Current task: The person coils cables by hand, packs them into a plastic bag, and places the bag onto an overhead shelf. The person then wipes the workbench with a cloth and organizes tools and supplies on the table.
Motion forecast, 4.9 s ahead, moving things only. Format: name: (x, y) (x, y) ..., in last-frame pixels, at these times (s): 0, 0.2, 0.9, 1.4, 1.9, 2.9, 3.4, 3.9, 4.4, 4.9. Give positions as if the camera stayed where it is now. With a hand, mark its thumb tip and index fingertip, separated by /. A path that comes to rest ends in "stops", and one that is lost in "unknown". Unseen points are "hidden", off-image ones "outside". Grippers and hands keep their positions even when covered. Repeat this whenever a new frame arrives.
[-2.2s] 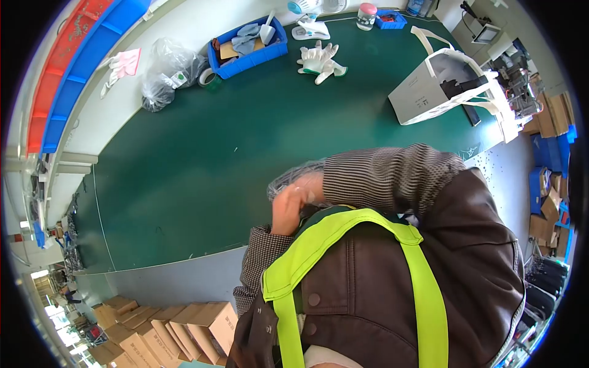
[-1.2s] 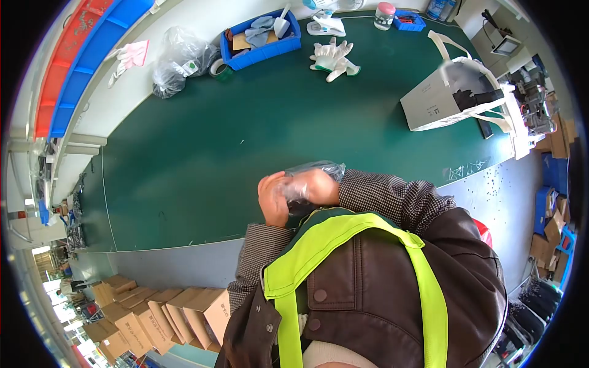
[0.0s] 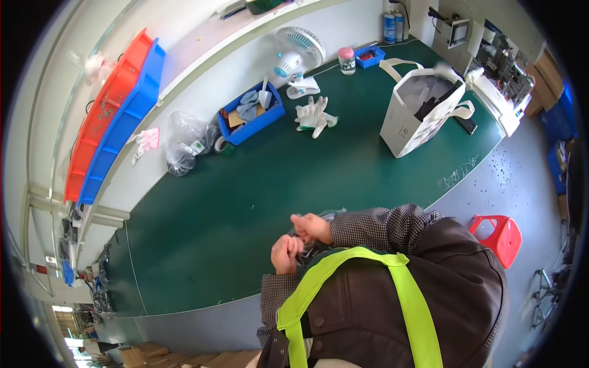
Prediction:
clear plastic bag of coiled cables: (311, 241) (307, 245) (306, 243) (304, 245) (300, 246) (303, 246) (301, 244) (296, 245) (291, 244) (290, 241)
left hand: (281, 239)/(292, 241) (282, 236)/(291, 235) (302, 236)/(287, 223) (299, 241)/(305, 239) (301, 247)/(301, 240) (292, 242)/(288, 243) (293, 248)/(290, 248) (297, 249)/(300, 254) (296, 247)/(298, 249) (299, 245)/(295, 244)
right hand: (290, 223)/(295, 235) (288, 228)/(293, 223) (300, 234)/(298, 229) (303, 243)/(302, 242) (304, 238)/(291, 235) (293, 239)/(292, 241) (297, 241)/(300, 236) (295, 233)/(299, 239) (300, 237)/(305, 237) (291, 241)/(287, 238)

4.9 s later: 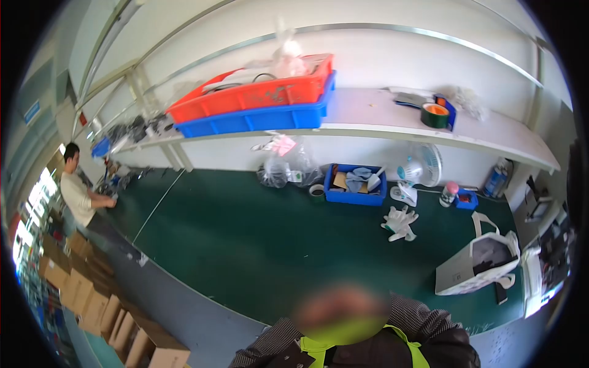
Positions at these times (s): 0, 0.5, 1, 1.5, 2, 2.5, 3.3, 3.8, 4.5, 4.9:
clear plastic bag of coiled cables: (329, 303) (326, 300) (323, 297) (333, 301) (334, 307) (335, 306) (326, 306) (349, 296) (369, 194) (353, 79)
left hand: (336, 311)/(333, 308) (333, 313)/(327, 311) (330, 310)/(325, 310) (332, 307)/(327, 308) (335, 308)/(335, 307) (329, 310)/(331, 304) (302, 317)/(299, 308) (323, 289)/(323, 286) (351, 218)/(330, 184) (311, 203)/(295, 167)
right hand: (338, 305)/(336, 300) (333, 305)/(331, 301) (332, 309)/(334, 306) (337, 310)/(337, 307) (340, 303)/(335, 300) (336, 304)/(336, 302) (347, 315)/(332, 291) (361, 296)/(364, 277) (402, 214)/(394, 194) (406, 93)/(376, 84)

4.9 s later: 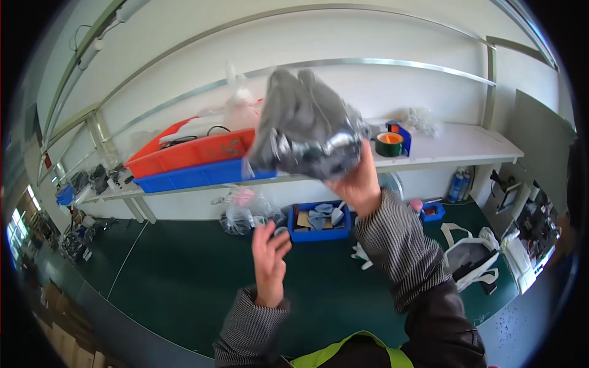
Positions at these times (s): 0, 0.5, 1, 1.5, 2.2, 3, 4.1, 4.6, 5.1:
clear plastic bag of coiled cables: (306, 127) (219, 69) (224, 103) stops
blue tape dispenser with green tape: (392, 142) (392, 142) (392, 142) (393, 142) (303, 85) (160, 144) (191, 142) stops
white glove with pink cuff: (237, 196) (237, 196) (237, 196) (237, 196) (237, 196) (237, 196) (298, 277) (308, 290) (295, 314)
left hand: (279, 261)/(258, 226) (236, 317)/(231, 312) (238, 311)/(236, 308) (252, 316)/(251, 311) (257, 339)/(248, 334) (255, 338)/(244, 330) (231, 194)/(225, 179) (300, 310)/(309, 297) (266, 294)/(271, 281)
right hand: (360, 136)/(329, 131) (239, 64)/(234, 70) (242, 71)/(248, 70) (399, 142)/(408, 131) (299, 110)/(303, 95) (149, 146)/(152, 134) (294, 256)/(283, 256) (319, 263)/(315, 257) (330, 309)/(335, 301)

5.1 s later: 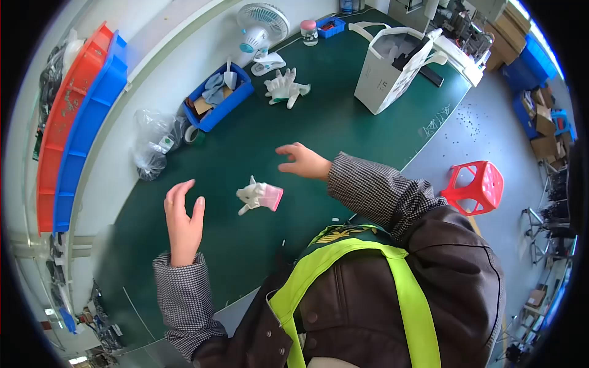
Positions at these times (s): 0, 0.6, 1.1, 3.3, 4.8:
white wiping cloth: hidden hidden (410, 35) (410, 35) (416, 59)
left hand: (200, 202)/(192, 184) (439, 183)/(453, 159) (412, 34)/(414, 27) (425, 82)/(420, 76) (429, 77)/(426, 69)
right hand: (282, 165)/(281, 154) (322, 167)/(319, 166) (363, 126)/(365, 129) outside (425, 58)/(421, 60)

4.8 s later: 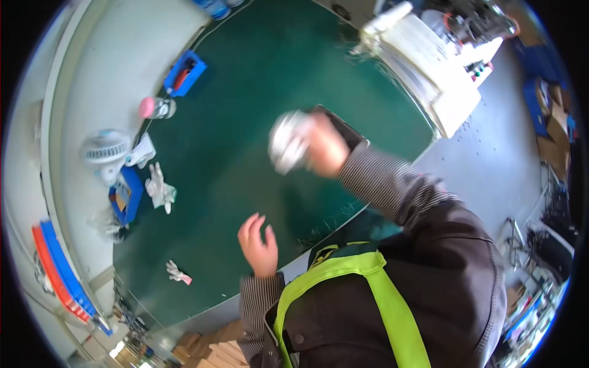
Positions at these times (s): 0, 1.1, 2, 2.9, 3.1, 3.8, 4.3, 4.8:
white wiping cloth: (290, 142) (324, 223) (337, 227) (404, 62) (345, 65) (278, 19) (268, 15) (268, 15)
black smartphone: (342, 131) (292, 183) (300, 196) (298, 187) (312, 171) (310, 180) stops
small blue bin of tools: (185, 74) (185, 74) (185, 74) (185, 74) (185, 74) (184, 74) (216, 129) (232, 168)
left hand: (271, 230)/(266, 218) (301, 206)/(313, 195) (314, 225)/(282, 217) (316, 198)/(293, 183) (319, 178)/(299, 157) (187, 75)/(193, 78) (211, 134)/(214, 131) (257, 261)/(261, 258)
right hand: (304, 144)/(299, 143) (339, 224)/(326, 220) (348, 225)/(333, 226) (393, 72)/(403, 57) (343, 80)/(342, 59) (274, 26)/(268, 13) (219, 35)/(210, 29) (196, 46)/(192, 47)

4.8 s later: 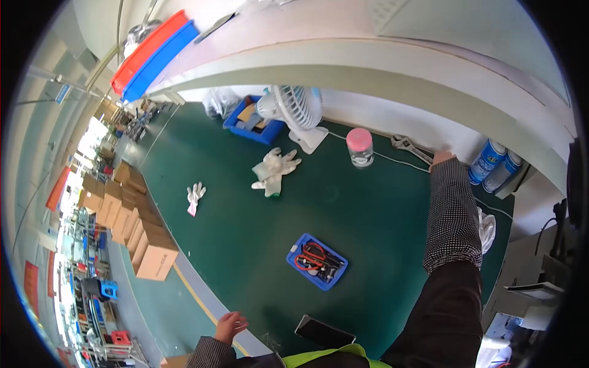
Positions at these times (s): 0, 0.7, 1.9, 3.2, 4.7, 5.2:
white glove with pink cuff: (195, 198) (195, 198) (195, 198) (213, 119) (245, 119) (245, 119)
metal adjustable wrench: (414, 150) (428, 148) (230, 123) hidden hidden hidden
left hand: (238, 314)/(241, 312) (238, 295)/(240, 293) (215, 211)/(212, 199) (215, 211)/(212, 200) (218, 215)/(214, 204) (269, 203)/(267, 183)
right hand: (435, 161)/(432, 155) (453, 178)/(453, 166) (241, 152)/(239, 139) (218, 123)/(215, 117) (270, 214)/(275, 192) (388, 290)/(420, 288)

